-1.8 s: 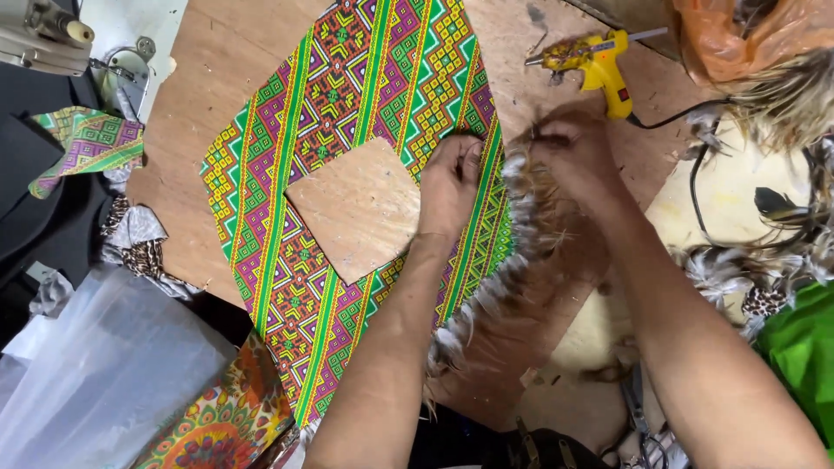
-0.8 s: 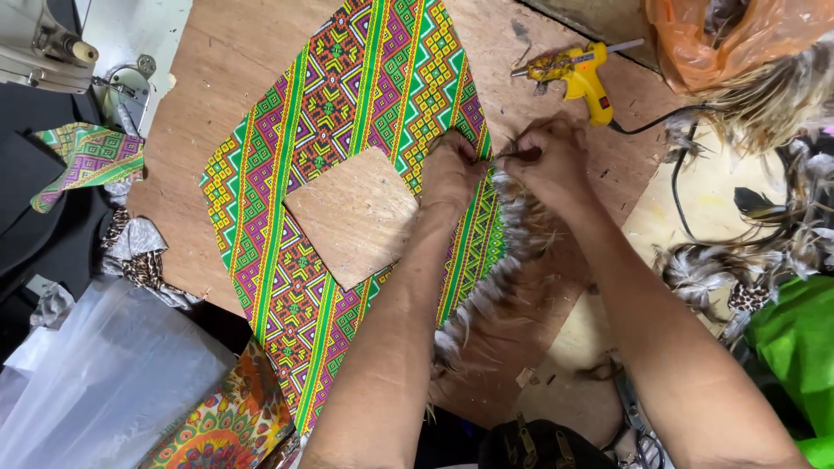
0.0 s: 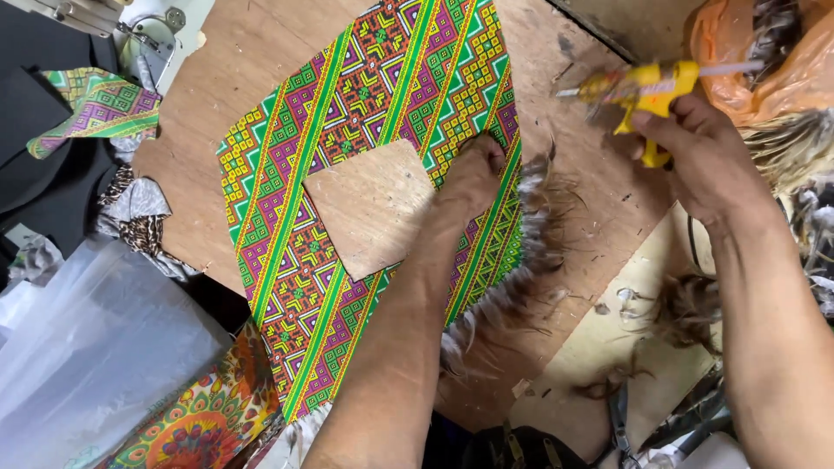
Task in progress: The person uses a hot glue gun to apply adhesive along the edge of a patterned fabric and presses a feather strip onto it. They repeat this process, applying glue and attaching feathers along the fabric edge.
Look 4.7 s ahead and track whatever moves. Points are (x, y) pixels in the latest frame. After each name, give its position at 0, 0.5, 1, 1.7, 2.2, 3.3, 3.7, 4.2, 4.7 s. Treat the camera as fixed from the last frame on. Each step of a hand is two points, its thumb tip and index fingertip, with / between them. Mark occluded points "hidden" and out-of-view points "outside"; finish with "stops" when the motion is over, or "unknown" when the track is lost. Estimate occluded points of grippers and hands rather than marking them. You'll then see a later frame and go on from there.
yellow hot glue gun: (648, 91) (579, 121) (574, 127) (579, 134) (577, 118) (617, 116) stops
large bundle of white and brown feathers: (795, 146) (795, 146) (795, 146) (795, 146) (795, 146) (795, 146) (795, 146) (803, 132) (762, 200)
left hand: (482, 179)/(505, 167) (480, 183)/(505, 166) (478, 180)/(503, 166) (480, 177)/(503, 166) (477, 182)/(504, 166) (487, 169)/(495, 168) (485, 166)/(492, 167) (485, 166)/(493, 168) (522, 200)/(533, 198)
right hand: (639, 124)/(630, 110) (575, 145)/(584, 124) (564, 148)/(579, 133) (571, 161)/(586, 134) (573, 143)/(581, 121) (689, 152)/(680, 146) (688, 192)/(707, 179) (716, 169)/(715, 164) (755, 292)/(754, 286)

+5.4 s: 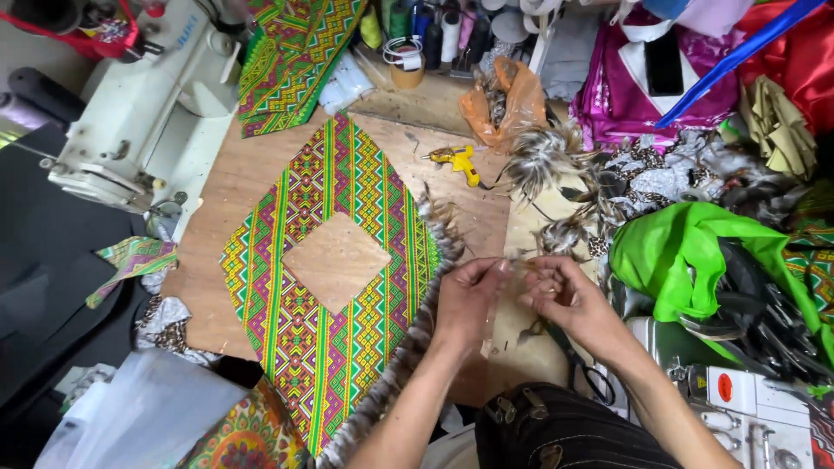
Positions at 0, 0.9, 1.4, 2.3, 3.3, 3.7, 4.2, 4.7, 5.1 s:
single brown and white feather: (516, 270) (412, 177) (418, 191) (417, 197) hidden hidden hidden hidden hidden
left hand: (508, 265)/(512, 263) (396, 208)/(399, 206) (407, 201)/(399, 207) (412, 202)/(398, 208) (388, 205)/(395, 204) (399, 246)/(407, 252) (475, 310)/(473, 317) (499, 277)/(497, 272) (523, 275)/(522, 272)
right hand: (527, 306)/(531, 263) (415, 175)/(413, 170) (418, 189)/(418, 189) (423, 193)/(424, 190) (581, 234)/(581, 246) (546, 269)/(546, 268) (517, 256)/(517, 251) (539, 274)/(532, 267) (531, 278)/(527, 263)

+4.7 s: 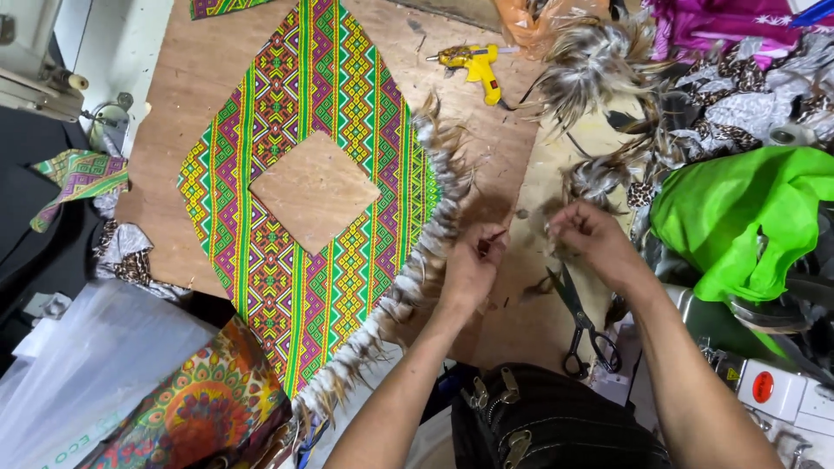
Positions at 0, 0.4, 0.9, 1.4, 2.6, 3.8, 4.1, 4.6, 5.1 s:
single brown and white feather: (551, 234) (539, 244) (555, 248) (541, 304) (495, 215) (415, 87) (415, 103) stops
left hand: (503, 238)/(502, 229) (534, 240)/(533, 234) (512, 260)/(530, 265) (541, 320)/(537, 296) (488, 228)/(493, 224) (383, 90)/(386, 98) (394, 104)/(390, 106) (400, 110)/(387, 107) (403, 114)/(388, 107)
right hand: (553, 239)/(547, 228) (542, 245)/(541, 224) (585, 249)/(597, 233) (557, 285)/(572, 270) (499, 203)/(499, 205) (414, 81)/(419, 86) (413, 97)/(420, 101) stops

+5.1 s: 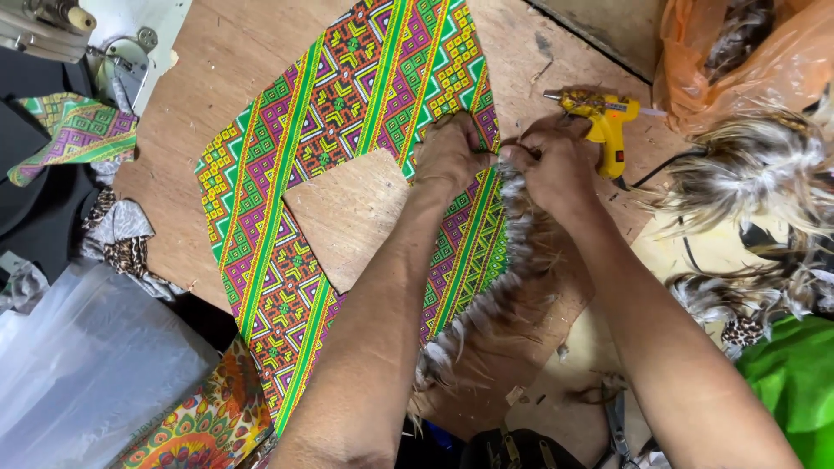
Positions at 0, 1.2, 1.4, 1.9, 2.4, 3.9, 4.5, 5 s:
yellow hot glue gun: (605, 112) (605, 112) (605, 112) (605, 112) (605, 112) (605, 112) (655, 107) (569, 113)
single brown and white feather: hidden (567, 356) (587, 375) (588, 397) (558, 250) hidden hidden hidden
left hand: (491, 161)/(475, 147) (455, 175)/(463, 177) (531, 354)/(537, 353) (591, 398)/(593, 386) (522, 263)/(529, 255) (442, 153)/(456, 154) (452, 165)/(445, 167) (453, 164)/(446, 169)
right hand: (507, 150)/(512, 149) (567, 361)/(567, 358) (588, 372)/(584, 382) (598, 398)/(592, 386) (562, 245)/(562, 239) (642, 133)/(645, 128) (638, 134)/(631, 126) (558, 137)/(557, 113)

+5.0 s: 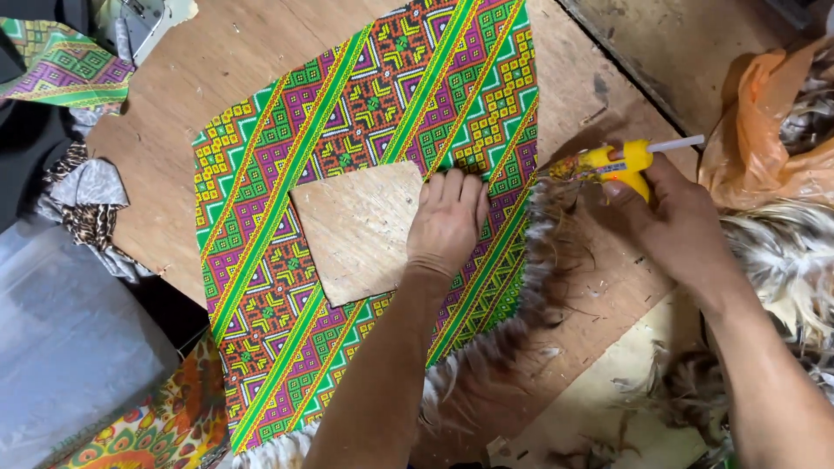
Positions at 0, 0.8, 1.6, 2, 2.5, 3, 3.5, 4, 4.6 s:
yellow hot glue gun: (618, 162) (608, 138) (609, 127) (609, 148) (670, 144) (653, 151) stops
single brown and white feather: hidden hidden hidden hidden hidden hidden (660, 370) (616, 440) (581, 437)
left hand: (486, 189)/(476, 192) (483, 192)/(475, 189) (484, 190)/(476, 189) (485, 190)/(477, 189) (486, 188)/(476, 192) (475, 190)/(474, 192) (497, 439)/(504, 432) (628, 462)/(618, 439) (574, 429)/(581, 432)
right hand: (611, 186)/(611, 160) (604, 162)/(608, 137) (605, 152)/(610, 126) (606, 171)/(610, 148) (707, 177)/(722, 159) (654, 450)/(656, 437) (660, 380)/(676, 365) (615, 447)/(613, 426) (684, 341)/(676, 334)

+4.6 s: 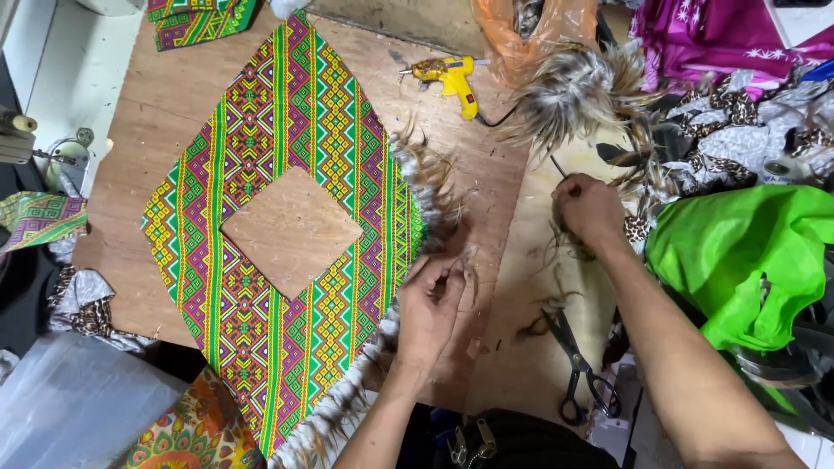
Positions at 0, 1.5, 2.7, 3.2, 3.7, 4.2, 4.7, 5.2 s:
single brown and white feather: (467, 274) (489, 289) (508, 311) (492, 368) (495, 331) (460, 267) (399, 158) (398, 126)
left hand: (459, 270)/(465, 270) (485, 292)/(489, 289) (489, 327)/(505, 345) (485, 379)/(497, 350) (457, 337)/(482, 340) (447, 271)/(452, 262) (387, 158)/(393, 152) (359, 133)/(357, 130)
right hand: (562, 195)/(556, 193) (503, 296)/(496, 281) (540, 326)/(539, 329) (531, 346)/(533, 351) (501, 370)/(512, 317) (476, 260)/(476, 249) (400, 148)/(404, 147) (393, 128)/(394, 123)

